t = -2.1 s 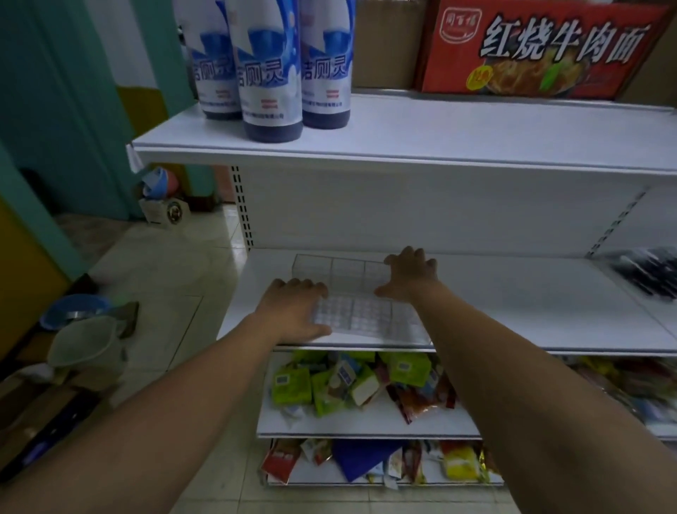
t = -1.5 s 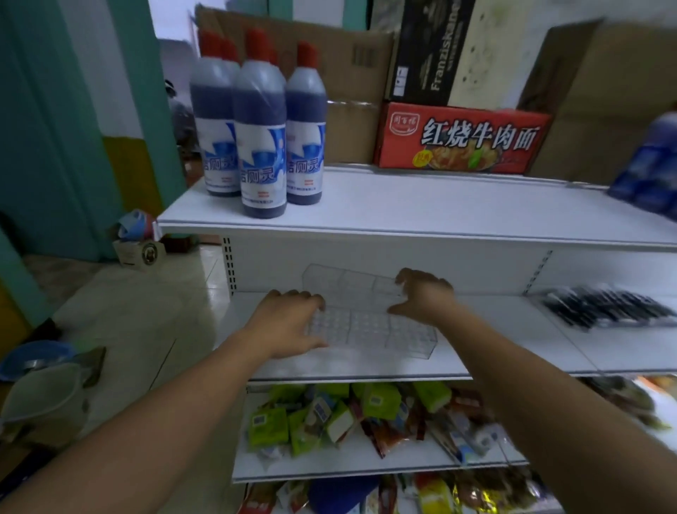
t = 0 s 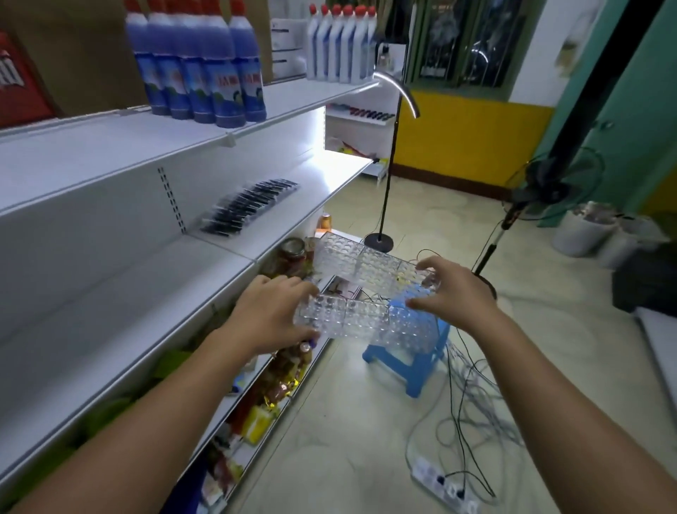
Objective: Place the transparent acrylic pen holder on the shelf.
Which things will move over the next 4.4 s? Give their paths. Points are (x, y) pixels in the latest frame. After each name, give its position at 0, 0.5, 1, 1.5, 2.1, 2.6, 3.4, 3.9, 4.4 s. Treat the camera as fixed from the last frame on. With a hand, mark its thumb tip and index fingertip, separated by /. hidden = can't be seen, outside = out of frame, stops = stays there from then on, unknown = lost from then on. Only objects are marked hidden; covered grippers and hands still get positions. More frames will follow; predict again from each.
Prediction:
clear acrylic pen holder: (366, 322) (352, 274) (368, 239) (389, 219) (380, 195) (393, 183) (389, 171) (371, 162) (358, 163)
clear acrylic pen holder: (376, 267) (359, 230) (375, 205) (397, 187) (387, 165) (398, 154) (392, 147) (371, 135) (352, 137)
left hand: (325, 330)/(319, 293) (315, 273)/(320, 244) (335, 236)/(338, 216) (362, 215)/(363, 198) (356, 192)/(358, 177) (371, 180)/(371, 167) (370, 170)/(369, 160) (355, 162)/(351, 154) (342, 165)/(337, 158)
right hand: (403, 305)/(415, 268) (381, 264)/(397, 238) (392, 233)/(407, 212) (411, 213)/(423, 195) (401, 185)/(411, 170) (409, 173)/(418, 161) (404, 163)/(409, 153) (382, 150)/(387, 140) (356, 148)/(355, 138)

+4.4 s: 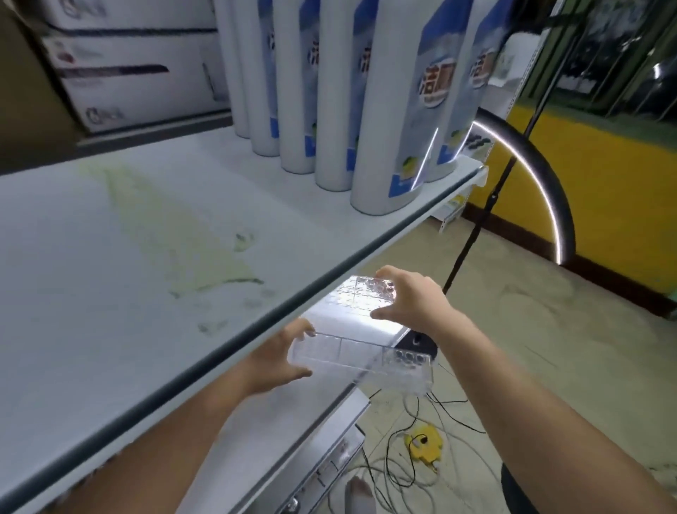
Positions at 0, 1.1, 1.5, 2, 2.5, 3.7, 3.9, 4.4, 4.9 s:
clear acrylic pen holder: (362, 361) (303, 368) (301, 368) (303, 380) (298, 363) (262, 344) (259, 340) (253, 339) (253, 335)
clear acrylic pen holder: (360, 294) (251, 321) (266, 311) (263, 310) (257, 303) (246, 299) (243, 295) (246, 307) (247, 309)
left hand: (311, 372)/(310, 333) (274, 400)/(249, 371) (273, 403)/(245, 373) (289, 408)/(251, 376) (279, 394)/(245, 375) (258, 365)/(227, 346) (255, 362)/(223, 335) (238, 358)/(211, 314) (239, 354)/(209, 319)
right hand: (368, 316)/(375, 278) (296, 333)/(280, 302) (301, 324)/(276, 298) (299, 314)/(278, 288) (299, 292)/(287, 278) (277, 294)/(264, 284) (273, 287)/(261, 282) (286, 310)/(264, 285) (285, 310)/(267, 290)

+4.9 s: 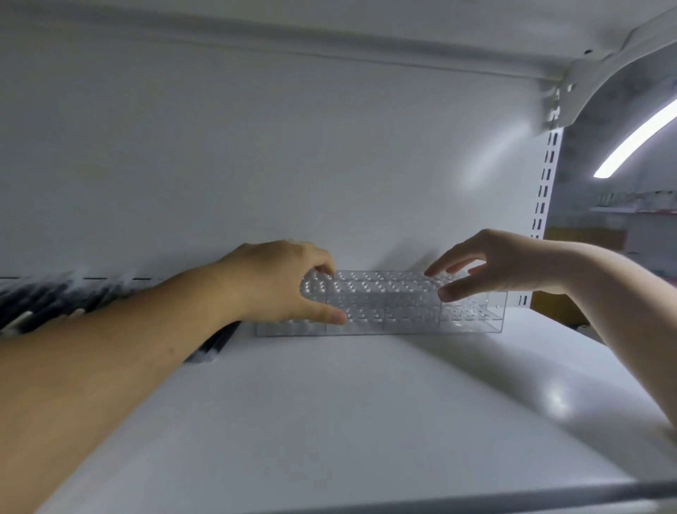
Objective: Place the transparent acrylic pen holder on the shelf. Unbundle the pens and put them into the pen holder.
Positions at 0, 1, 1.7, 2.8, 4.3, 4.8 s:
clear acrylic pen holder: (381, 311) (382, 311) (361, 305) stops
clear acrylic pen holder: (387, 283) (387, 282) (358, 280) stops
pile of black pens: (58, 304) (58, 304) (58, 304) (10, 317) outside outside
left hand: (349, 321)/(337, 274) (346, 285)/(347, 274) (214, 264)/(210, 250) outside outside outside
right hand: (442, 295)/(423, 273) (429, 291)/(419, 277) (275, 249)/(281, 252) (106, 296)/(189, 274) outside/(33, 259) outside/(16, 259)

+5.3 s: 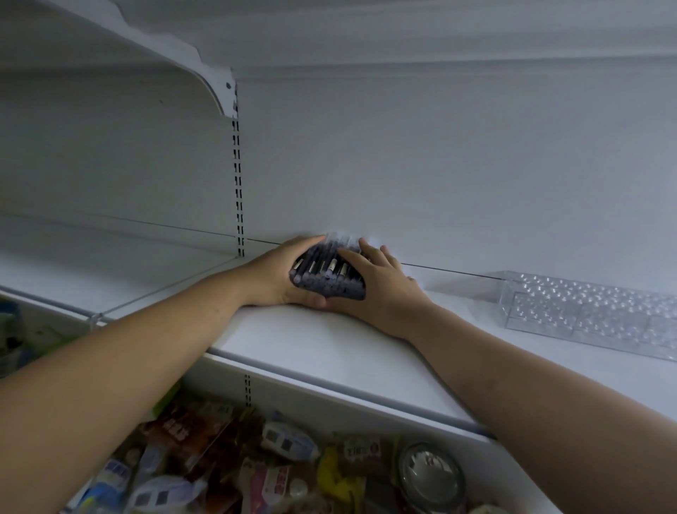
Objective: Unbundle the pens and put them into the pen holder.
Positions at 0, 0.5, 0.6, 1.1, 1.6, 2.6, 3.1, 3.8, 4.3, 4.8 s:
left hand: (328, 305)/(325, 241) (325, 268)/(320, 236) (320, 258)/(320, 235) (326, 257)/(325, 236) (316, 242)/(314, 238) (307, 233)/(306, 238) (300, 236)/(299, 239) (319, 241)/(315, 238) (325, 264)/(315, 239) (323, 276)/(314, 239)
right hand: (320, 303)/(342, 245) (321, 305)/(341, 247) (322, 297)/(341, 248) (318, 287)/(333, 245) (340, 260)/(343, 249) (372, 251)/(388, 249) (386, 255)/(410, 265) (346, 260)/(377, 246) (329, 284)/(359, 239) (328, 289)/(354, 243)

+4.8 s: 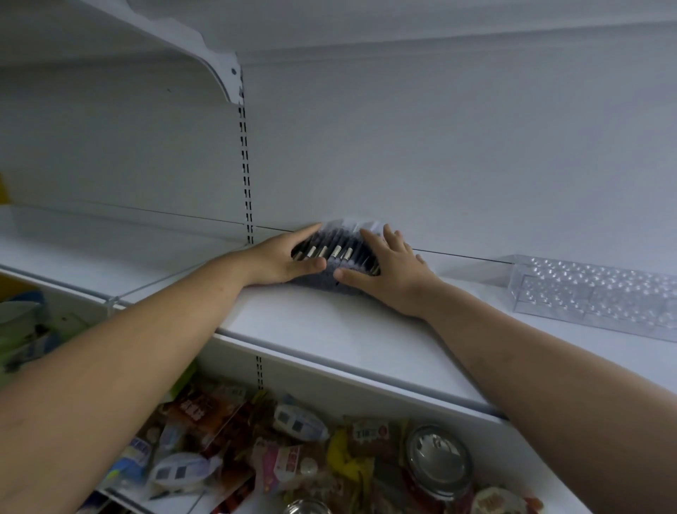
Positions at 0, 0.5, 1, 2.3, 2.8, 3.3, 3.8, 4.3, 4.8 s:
pile of black pens: (336, 254) (337, 253) (335, 256) (327, 257) (328, 256) (323, 258) (324, 257) stops
left hand: (330, 260)/(321, 225) (328, 285)/(322, 227) (325, 292)/(333, 231) (297, 211)/(311, 223) (281, 266)/(278, 246) (279, 283)/(279, 253) (287, 277)/(279, 253) (294, 277)/(284, 253) (304, 260)/(272, 268)
right hand: (334, 273)/(361, 228) (336, 280)/(362, 232) (334, 287)/(352, 230) (337, 262)/(366, 225) (336, 276)/(365, 228) stops

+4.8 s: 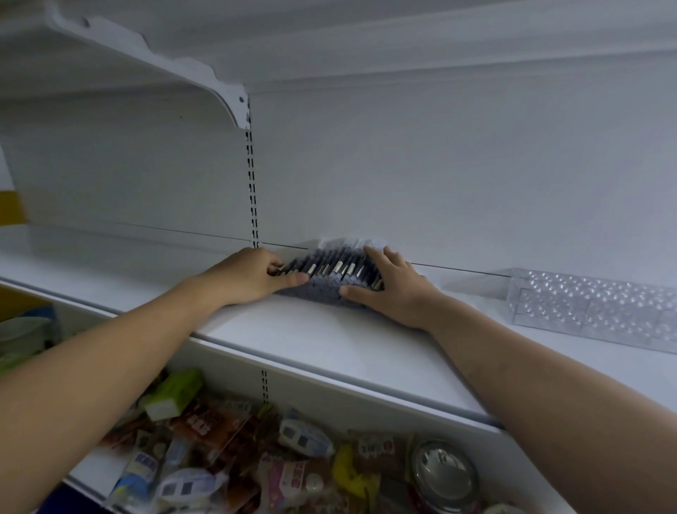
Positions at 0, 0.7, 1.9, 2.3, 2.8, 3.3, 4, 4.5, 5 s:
pile of black pens: (331, 273) (332, 273) (345, 274) stops
small bunch of black pens: hidden hidden (412, 308) (430, 308) (448, 280) (524, 193) (520, 213) (514, 208) (513, 207)
black pen with clear cap: hidden hidden hidden hidden hidden hidden (550, 221) (555, 237) (531, 262)
left hand: (308, 276)/(277, 283) (315, 282)/(292, 280) (448, 308)/(431, 294) (450, 306)/(435, 302) (465, 280)/(444, 289) (533, 204)/(535, 211) (533, 225)/(532, 234) (529, 218)/(522, 227) (524, 215)/(528, 227)
right hand: (341, 289)/(365, 244) (345, 275)/(370, 237) (485, 263)/(486, 247) (500, 263)/(498, 256) (516, 252)/(510, 260) (568, 200)/(559, 218) (581, 199)/(568, 214) (573, 211)/(572, 221) (537, 231)/(547, 248)

